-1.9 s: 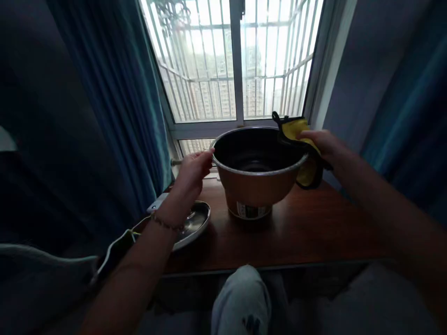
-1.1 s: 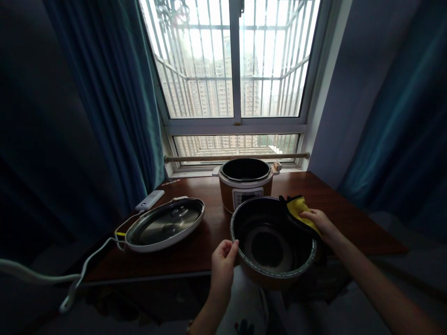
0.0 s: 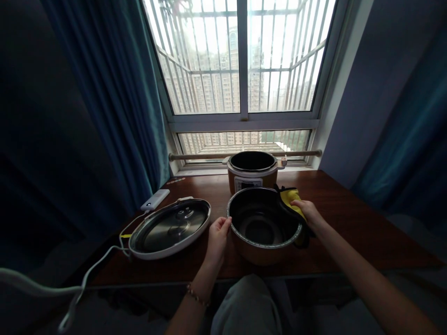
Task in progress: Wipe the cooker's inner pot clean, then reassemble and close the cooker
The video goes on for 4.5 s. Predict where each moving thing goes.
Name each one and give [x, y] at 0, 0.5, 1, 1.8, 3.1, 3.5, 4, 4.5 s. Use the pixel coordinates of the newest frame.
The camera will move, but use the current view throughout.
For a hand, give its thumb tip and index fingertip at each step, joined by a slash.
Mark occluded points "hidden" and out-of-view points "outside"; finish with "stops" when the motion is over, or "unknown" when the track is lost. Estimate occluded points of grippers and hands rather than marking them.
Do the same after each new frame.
yellow and black cleaning cloth: [293, 204] [297, 209] [295, 209] [298, 211] [295, 232] [292, 218] [262, 200] [278, 203]
left hand: [233, 218]/[231, 226] [238, 226]/[237, 236] [239, 229]/[236, 238] [233, 235]/[230, 234] [281, 282]/[264, 249] [280, 277]/[271, 255] [280, 277]/[271, 256] [275, 269]/[270, 250]
right hand: [291, 204]/[291, 204] [296, 209]/[295, 209] [294, 211]/[294, 209] [297, 209]/[299, 205] [277, 248]/[280, 256] [290, 224]/[293, 230] [263, 201]/[262, 204] [277, 207]/[277, 209]

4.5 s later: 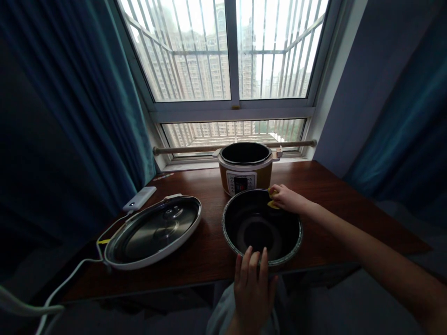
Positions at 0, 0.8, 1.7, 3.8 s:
yellow and black cleaning cloth: [274, 198] [251, 259] [232, 225] [228, 239]
left hand: [272, 273]/[267, 253] [255, 291]/[240, 260] [228, 235]/[234, 231] [255, 237]/[251, 236]
right hand: [273, 203]/[273, 205] [262, 260]/[250, 262] [299, 226]/[297, 211] [300, 226]/[298, 212]

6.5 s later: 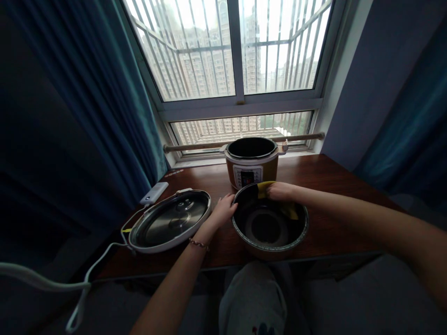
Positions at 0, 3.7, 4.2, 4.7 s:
yellow and black cleaning cloth: [275, 197] [271, 237] [279, 238] [246, 225]
left hand: [237, 204]/[241, 200] [241, 200]/[238, 189] [268, 247]/[278, 250] [257, 216]/[255, 211]
right hand: [272, 198]/[273, 204] [272, 222]/[269, 219] [296, 226]/[289, 227] [292, 234]/[286, 231]

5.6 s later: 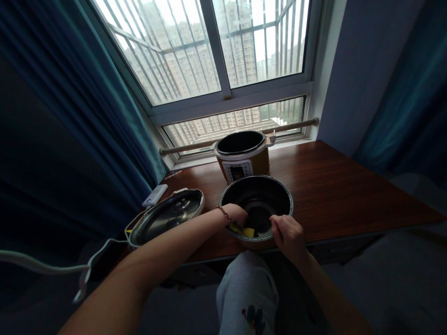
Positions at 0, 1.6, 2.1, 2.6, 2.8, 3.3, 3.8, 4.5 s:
yellow and black cleaning cloth: [242, 230] [246, 222] [253, 222] [245, 193] [243, 184] [229, 193] [211, 206] [257, 225]
left hand: [242, 233]/[242, 234] [253, 219]/[253, 215] [259, 228]/[258, 225] [244, 201]/[245, 198] [240, 195]/[241, 192] unknown

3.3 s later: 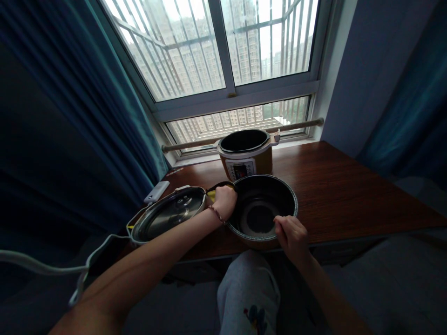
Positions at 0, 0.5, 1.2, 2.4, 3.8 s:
yellow and black cleaning cloth: [232, 192] [215, 204] [261, 224] [264, 245] [278, 191]
right hand: [278, 224]/[273, 223] [278, 224]/[273, 223] [277, 224]/[272, 223] [269, 216]/[265, 215] [280, 192]/[282, 197]

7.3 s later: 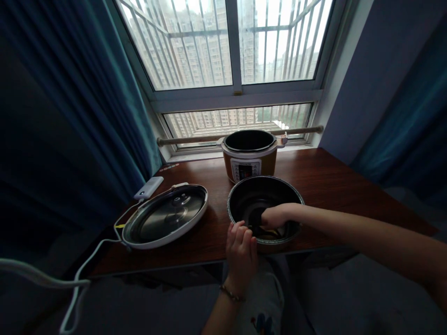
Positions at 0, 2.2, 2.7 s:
yellow and black cleaning cloth: [267, 226] hidden [253, 196]
right hand: [266, 228]/[268, 228] [299, 219]/[286, 208] [299, 220]/[287, 209]

